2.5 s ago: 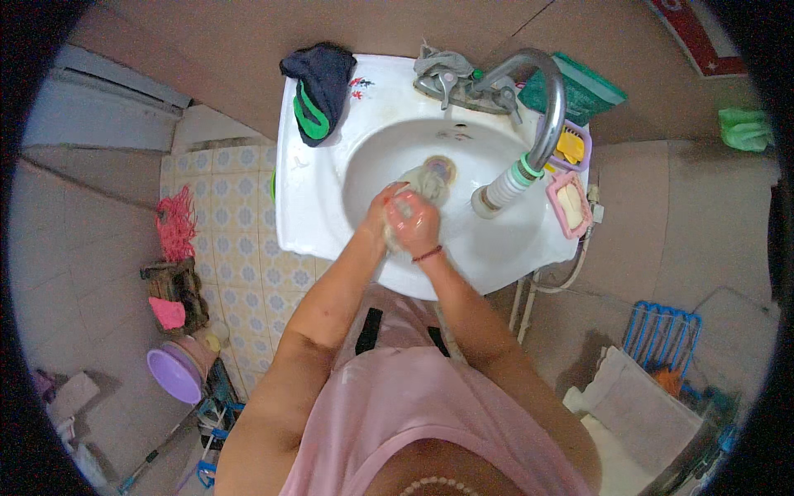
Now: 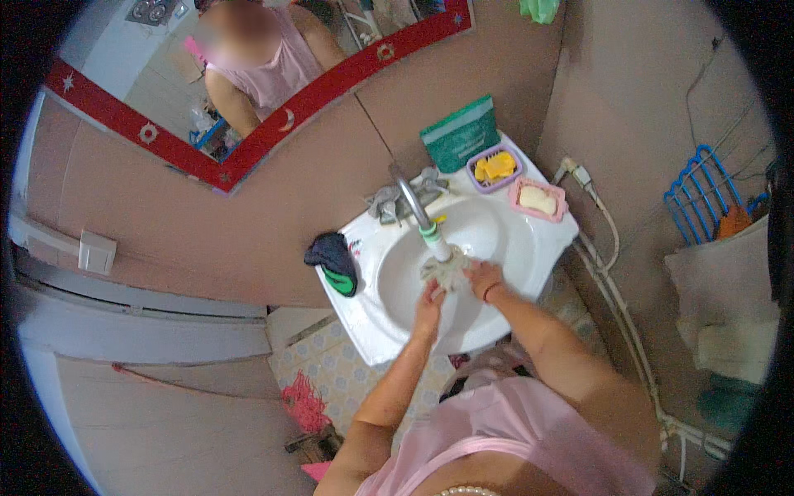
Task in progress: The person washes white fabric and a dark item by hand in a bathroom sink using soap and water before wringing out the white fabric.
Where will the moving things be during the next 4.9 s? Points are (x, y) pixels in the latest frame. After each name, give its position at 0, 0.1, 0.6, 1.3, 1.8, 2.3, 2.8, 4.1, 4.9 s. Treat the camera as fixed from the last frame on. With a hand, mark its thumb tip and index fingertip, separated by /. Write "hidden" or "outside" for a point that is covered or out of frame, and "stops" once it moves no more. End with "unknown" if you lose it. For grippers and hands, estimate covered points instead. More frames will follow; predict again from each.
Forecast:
white fabric: (447, 270) (447, 278) (455, 283) (440, 287) (452, 274) (445, 262) (452, 264) (463, 269) (445, 269)
left hand: (437, 285)/(437, 280) (443, 287)/(451, 292) (447, 276)/(452, 273) (436, 275)/(451, 273) (418, 284)/(412, 281) (442, 268)/(456, 265) (459, 277)/(460, 272) (429, 272)/(442, 273) (434, 270)/(441, 262)
right hand: (471, 287)/(467, 268) (458, 293)/(453, 276) (454, 268)/(459, 262) (438, 287)/(445, 285) (492, 254)/(489, 245) (442, 280)/(444, 280) (465, 271)/(464, 257) (485, 273)/(483, 261) (451, 269)/(453, 268)

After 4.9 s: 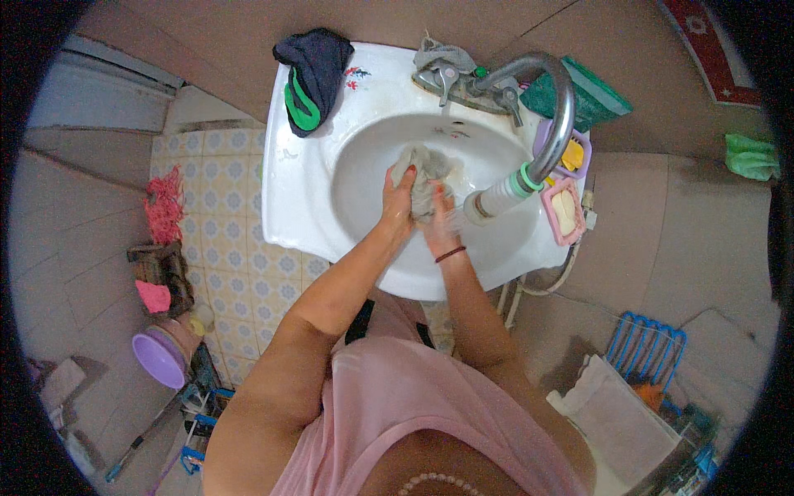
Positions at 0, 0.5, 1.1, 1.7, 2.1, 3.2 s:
white fabric: (423, 177) (416, 179) (441, 187) (431, 219) (434, 202) (429, 186)
left hand: (410, 169)/(420, 164) (414, 181)/(427, 182) (433, 161)/(435, 170) (435, 187)/(435, 189) (420, 171)/(430, 172) (403, 157)/(401, 154)
right hand: (433, 186)/(432, 184) (384, 220)/(395, 212) (455, 183)/(457, 180) (445, 191)/(425, 186) (461, 181)/(434, 176) (482, 207)/(482, 200)

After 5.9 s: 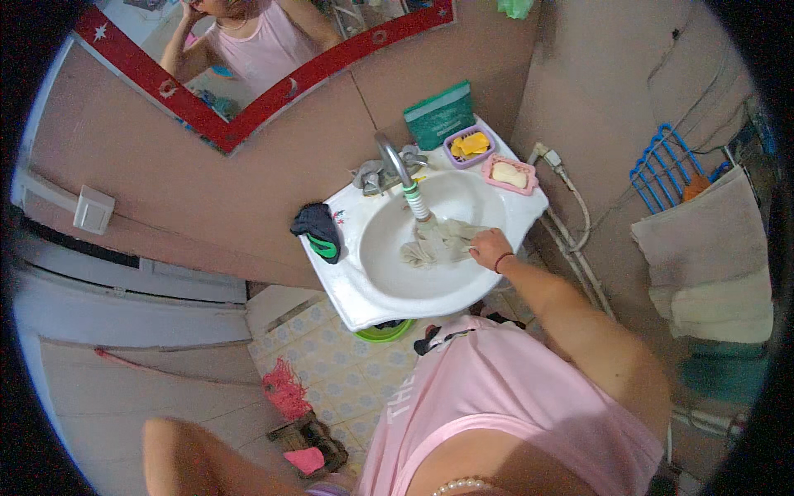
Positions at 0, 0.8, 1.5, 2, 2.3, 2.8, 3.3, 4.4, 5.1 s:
white fabric: (440, 242) (436, 243) (435, 254) (429, 243) (432, 242) (431, 246) (423, 243) (433, 244) (418, 237)
right hand: (474, 252)/(476, 248) (472, 249)/(479, 244) (472, 260)/(476, 254) (471, 250)/(474, 244) (471, 252)/(475, 247) (468, 254)/(472, 248) (455, 257)/(456, 238) (446, 233)/(450, 227) (411, 249)/(415, 237)

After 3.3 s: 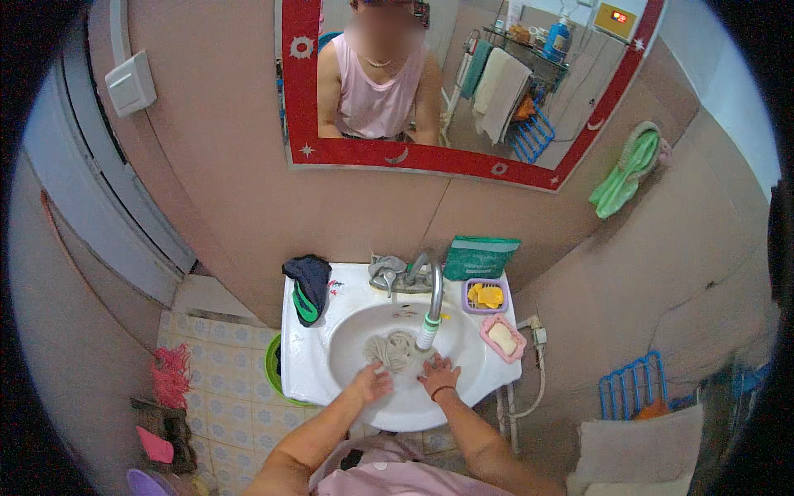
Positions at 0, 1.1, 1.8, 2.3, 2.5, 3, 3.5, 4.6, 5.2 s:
white fabric: (399, 352) (409, 359) (403, 347) (406, 359) (409, 357) (404, 367) (399, 365) (401, 373) (400, 361)
left hand: (380, 357)/(389, 364) (399, 349)/(399, 350) (400, 348)/(400, 349) (388, 343)/(386, 339) (380, 348)/(381, 331) (378, 365)/(375, 354) outside (390, 348)/(398, 355) (375, 356)/(376, 353)
right hand: (420, 380)/(429, 365) (424, 356)/(430, 352) (391, 354)/(400, 346) (426, 354)/(425, 348) (437, 354)/(429, 349) (424, 371)/(430, 365) (419, 371)/(425, 368) (408, 356)/(408, 358) (442, 354)/(437, 350)

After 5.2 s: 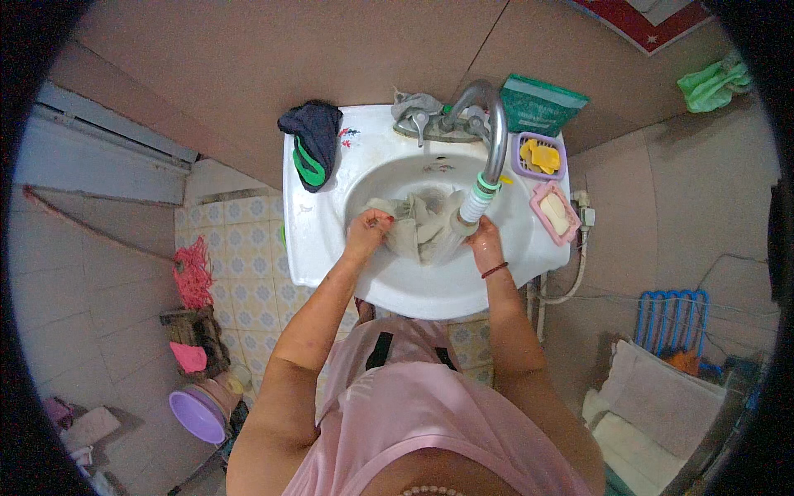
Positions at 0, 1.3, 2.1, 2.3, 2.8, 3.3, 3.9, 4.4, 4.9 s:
white fabric: (419, 227) (413, 219) (427, 218) (430, 215) (402, 210) (447, 207) (400, 208) (416, 214) (433, 215)
left hand: (389, 221)/(390, 217) (364, 219)/(368, 216) (419, 210)/(423, 205) (405, 224)/(398, 217) (408, 202)/(414, 207) (438, 220)/(439, 184) (401, 205)/(409, 203) (403, 206)/(403, 209) (422, 200)/(428, 204)
right hand: (471, 219)/(466, 213) (458, 222)/(465, 206) (435, 209)/(440, 208) (456, 212)/(463, 209) (391, 226)/(399, 224) (467, 220)/(470, 210) (384, 229)/(395, 223) (418, 217)/(426, 213) (448, 203)/(454, 202)

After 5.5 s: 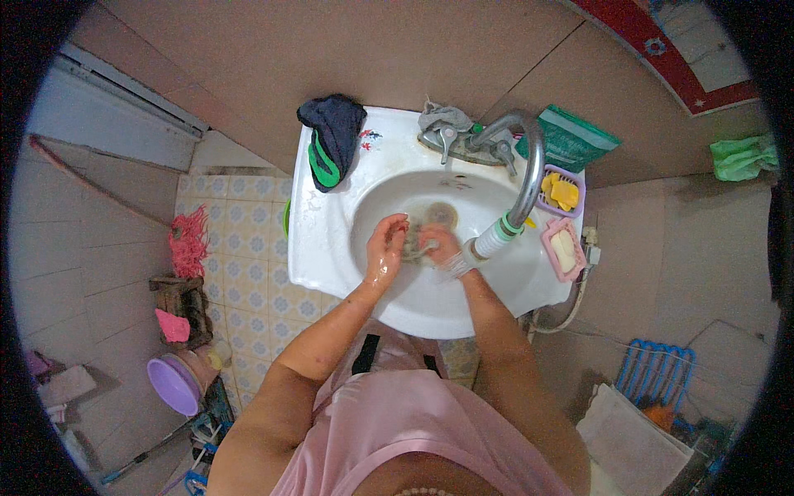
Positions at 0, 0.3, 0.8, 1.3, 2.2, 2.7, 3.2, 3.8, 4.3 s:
white fabric: (414, 241) (454, 224) (409, 224) (426, 229) (437, 224) (456, 217) (429, 240) (453, 243) (452, 251)
left hand: (402, 233)/(403, 219) (403, 238)/(402, 232) (410, 215)/(431, 219) (406, 206)/(417, 219) (432, 215)/(438, 211) (427, 208)/(428, 188) (428, 267)/(445, 248) (430, 257)/(431, 240) (417, 253)/(412, 240)
right hand: (425, 250)/(422, 241) (466, 230)/(479, 217) (403, 229)/(411, 229) (419, 233)/(431, 221) (438, 240)/(448, 216) (512, 224)/(502, 213) (455, 273)/(449, 260) (496, 258)/(498, 240) (497, 251)/(498, 243)

